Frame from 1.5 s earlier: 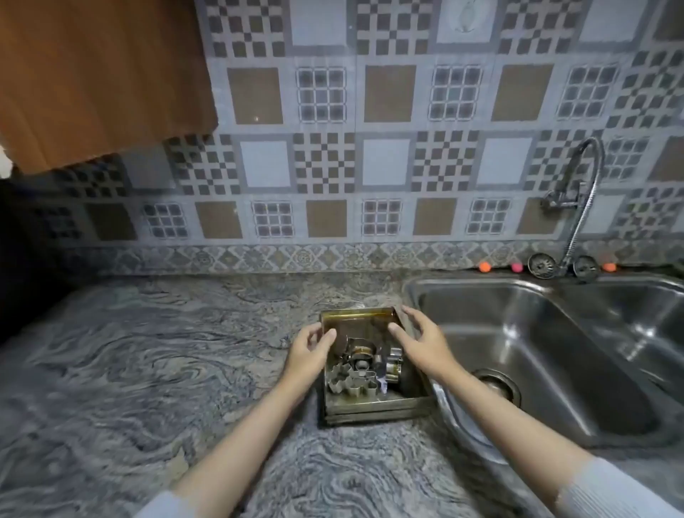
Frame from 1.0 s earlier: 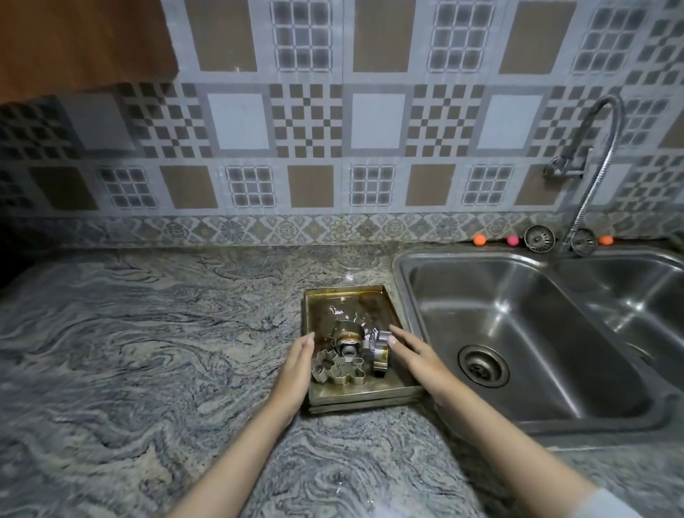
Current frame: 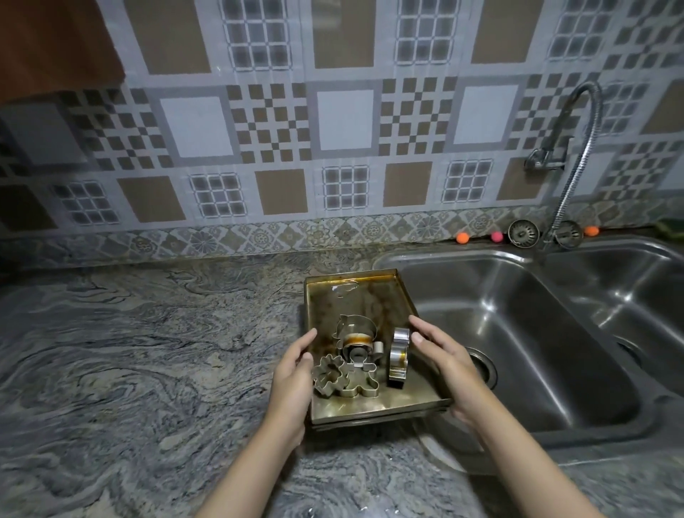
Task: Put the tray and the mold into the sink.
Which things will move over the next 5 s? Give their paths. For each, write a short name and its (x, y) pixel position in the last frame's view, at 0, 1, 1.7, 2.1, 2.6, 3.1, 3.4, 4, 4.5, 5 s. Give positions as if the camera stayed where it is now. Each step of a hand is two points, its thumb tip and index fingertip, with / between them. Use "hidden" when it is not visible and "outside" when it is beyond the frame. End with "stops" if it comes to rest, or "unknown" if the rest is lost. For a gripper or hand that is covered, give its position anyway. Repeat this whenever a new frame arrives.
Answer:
gold metal baking tray: (369, 344) (652, 313) (613, 324) (595, 340) (586, 337) stops
bunch of metal cookie cutter molds: (360, 361) (681, 316) (649, 323) (638, 337) (656, 334) (645, 336) (647, 338) (657, 334) outside outside
left hand: (308, 353)/(321, 326) (638, 312)/(636, 291) (620, 322)/(611, 304) (613, 342)/(604, 328) (633, 330)/(614, 322) (632, 330)/(620, 319) (634, 337)/(633, 327) (646, 328)/(644, 322) outside outside
right hand: (411, 337)/(405, 316) outside outside/(677, 302) (671, 331)/(659, 315) (682, 327)/(668, 313) (673, 359)/(633, 320) (668, 361)/(634, 323) (670, 361)/(639, 319) outside outside

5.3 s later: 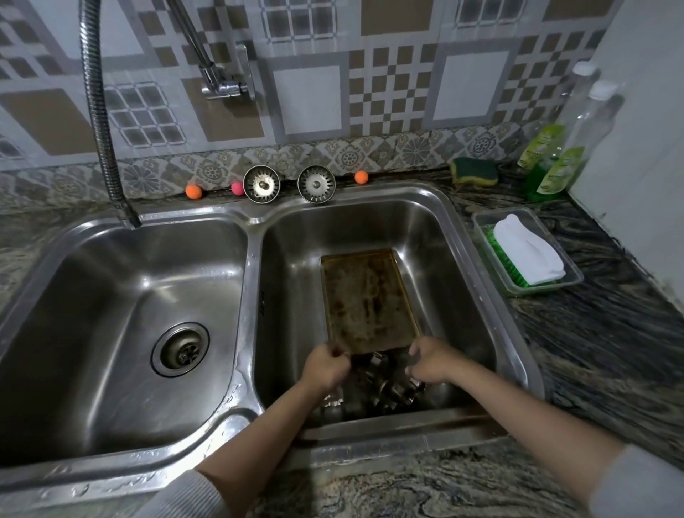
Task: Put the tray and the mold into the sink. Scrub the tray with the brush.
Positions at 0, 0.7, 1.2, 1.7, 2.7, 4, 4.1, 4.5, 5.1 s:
gold metal baking tray: (368, 301) (363, 302) (371, 273) (375, 267) (404, 300) (383, 268) (383, 244) (380, 283) (369, 266)
white scrub brush with green bristles: (525, 251) (525, 251) (525, 251) (511, 249) (387, 223) (383, 253) (370, 275) (389, 264) (394, 252)
left hand: (347, 355)/(354, 359) (337, 326)/(336, 305) (337, 289)/(331, 265) (329, 274)/(331, 254) (354, 287)/(356, 256) (342, 279)/(344, 250) (332, 277)/(332, 247) stops
right hand: (407, 366)/(409, 356) (390, 310)/(396, 293) (406, 290)/(411, 270) (518, 236)/(511, 214) (374, 233)/(391, 181) (375, 262)/(389, 208) (367, 302)/(370, 245) (384, 278)/(393, 221) (381, 260)/(408, 210)

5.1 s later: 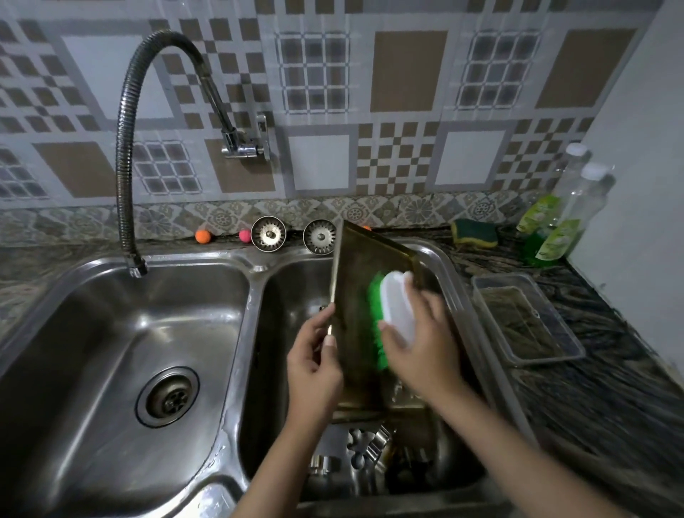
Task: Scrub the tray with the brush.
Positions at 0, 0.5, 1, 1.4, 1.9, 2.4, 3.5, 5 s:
gold metal baking tray: (369, 320) (358, 306) (368, 305) (363, 301) (379, 294) (376, 329) (367, 307) (381, 355)
white scrub brush with green bristles: (393, 315) (384, 348) (410, 301) (402, 320) (356, 337) (407, 294) (440, 300) (412, 301)
left hand: (330, 337)/(335, 308) (315, 325)/(322, 297) (333, 326)/(342, 297) (325, 323)/(332, 297) (328, 328)/(325, 302) (332, 344)/(334, 320) (303, 330)/(306, 307) (341, 330)/(345, 303)
right hand: (380, 323)/(409, 274) (373, 361)/(399, 308) (400, 300)/(429, 266) (390, 325)/(420, 284) (348, 358)/(375, 305) (396, 296)/(424, 259) (418, 301)/(419, 269) (414, 274)/(428, 269)

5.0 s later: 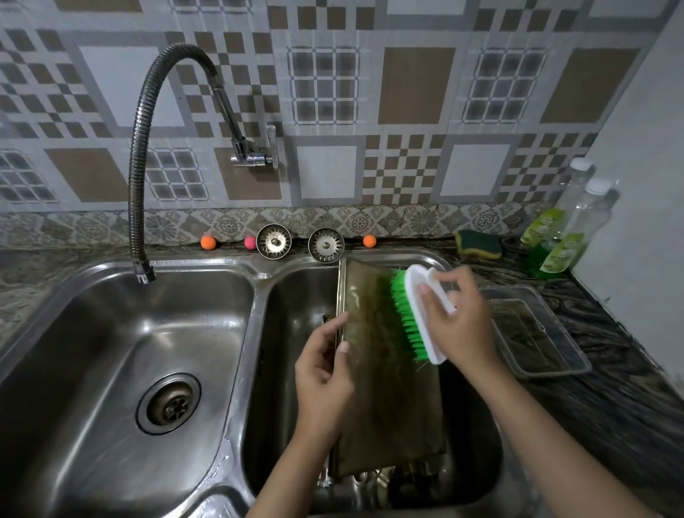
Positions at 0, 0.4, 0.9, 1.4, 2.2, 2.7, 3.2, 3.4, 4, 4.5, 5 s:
gold metal baking tray: (387, 368) (376, 365) (366, 354) (367, 360) (342, 347) (364, 355) (374, 352) (363, 364) (320, 363) (167, 366) (165, 389)
white scrub brush with green bristles: (419, 314) (383, 328) (404, 322) (374, 325) (407, 375) (413, 345) (439, 347) (445, 348) (402, 324) (319, 298) (302, 330)
left hand: (347, 342)/(351, 315) (337, 330)/(341, 304) (315, 329)/(317, 304) (323, 326)/(327, 302) (306, 328)/(304, 302) (357, 329)/(368, 307) (370, 320)/(388, 315) (329, 340)/(331, 318) (256, 372)/(260, 344) (102, 375)/(110, 351) (117, 393)/(128, 371)
right hand: (420, 287)/(434, 283) (388, 305)/(398, 301) (415, 295)/(416, 287) (388, 301)/(389, 294) (401, 366)/(401, 342) (359, 391)/(368, 330) (391, 372)/(396, 332) (406, 367)/(406, 334) (372, 333)/(369, 323) (314, 331)/(308, 282) (299, 353)/(294, 308)

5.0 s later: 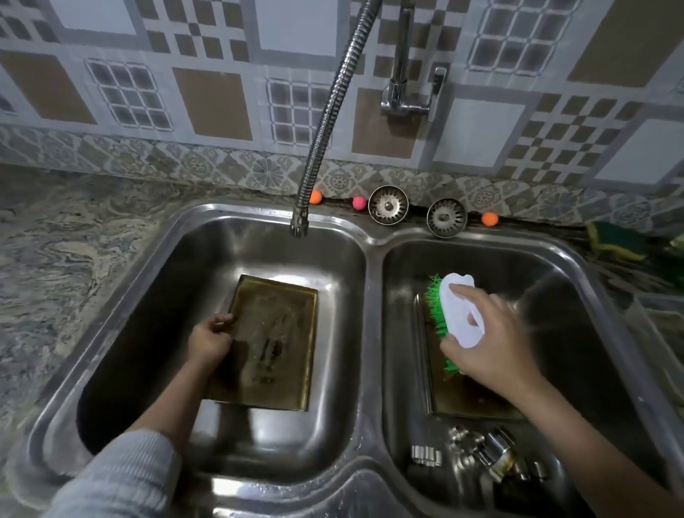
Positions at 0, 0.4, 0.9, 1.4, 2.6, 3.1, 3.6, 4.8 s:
dark-stained metal baking tray: (470, 379) (470, 379) (489, 363) (499, 367) (495, 370) (498, 375) (501, 372) (509, 367)
white scrub brush with green bristles: (454, 315) (481, 337) (601, 375) outside outside outside (683, 349) outside
left hand: (225, 338)/(232, 318) (286, 305)/(280, 292) (448, 359)/(446, 355) (440, 359)/(441, 347) (435, 361)/(426, 344) (439, 370)/(428, 359) (437, 363)/(432, 357) (445, 349)/(441, 336)
right hand: (447, 339)/(448, 290) (469, 360)/(474, 311) (576, 394)/(594, 343) outside (663, 351)/(672, 312) (664, 354)/(674, 316) (663, 354)/(673, 316) (669, 343)/(676, 311)

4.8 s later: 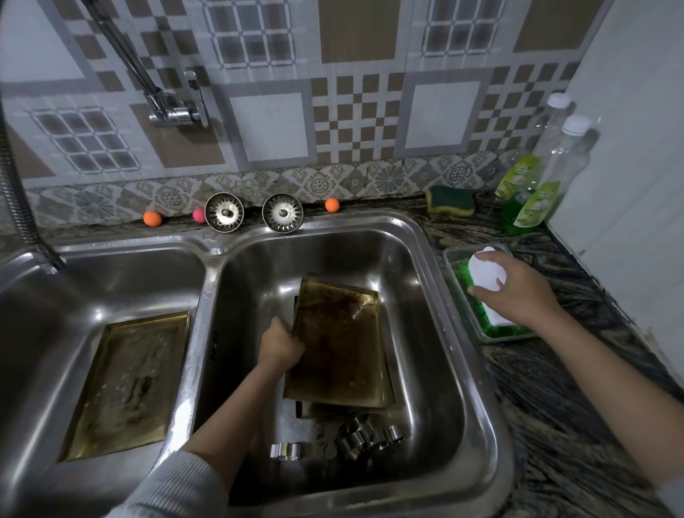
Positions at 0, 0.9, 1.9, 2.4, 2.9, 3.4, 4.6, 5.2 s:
dark-stained metal baking tray: (337, 344) (363, 328) (337, 311) (310, 280) (327, 283) (354, 310) (317, 276) (344, 301)
white scrub brush with green bristles: (487, 286) (346, 274) (361, 286) (348, 314) (367, 282) (355, 259) (406, 272) (400, 290)
left hand: (298, 339)/(292, 328) (306, 324)/(313, 305) (286, 320)/(291, 305) (265, 293)/(271, 280) (277, 296)/(284, 285) (300, 305)/(306, 295) (244, 303)/(247, 292) (339, 287)/(334, 261)
right hand: (469, 286)/(475, 255) (334, 280)/(362, 219) (350, 285)/(380, 231) (336, 320)/(366, 261) (355, 284)/(383, 233) (343, 255)/(373, 203) (382, 288)/(389, 236) (368, 309)/(372, 271)

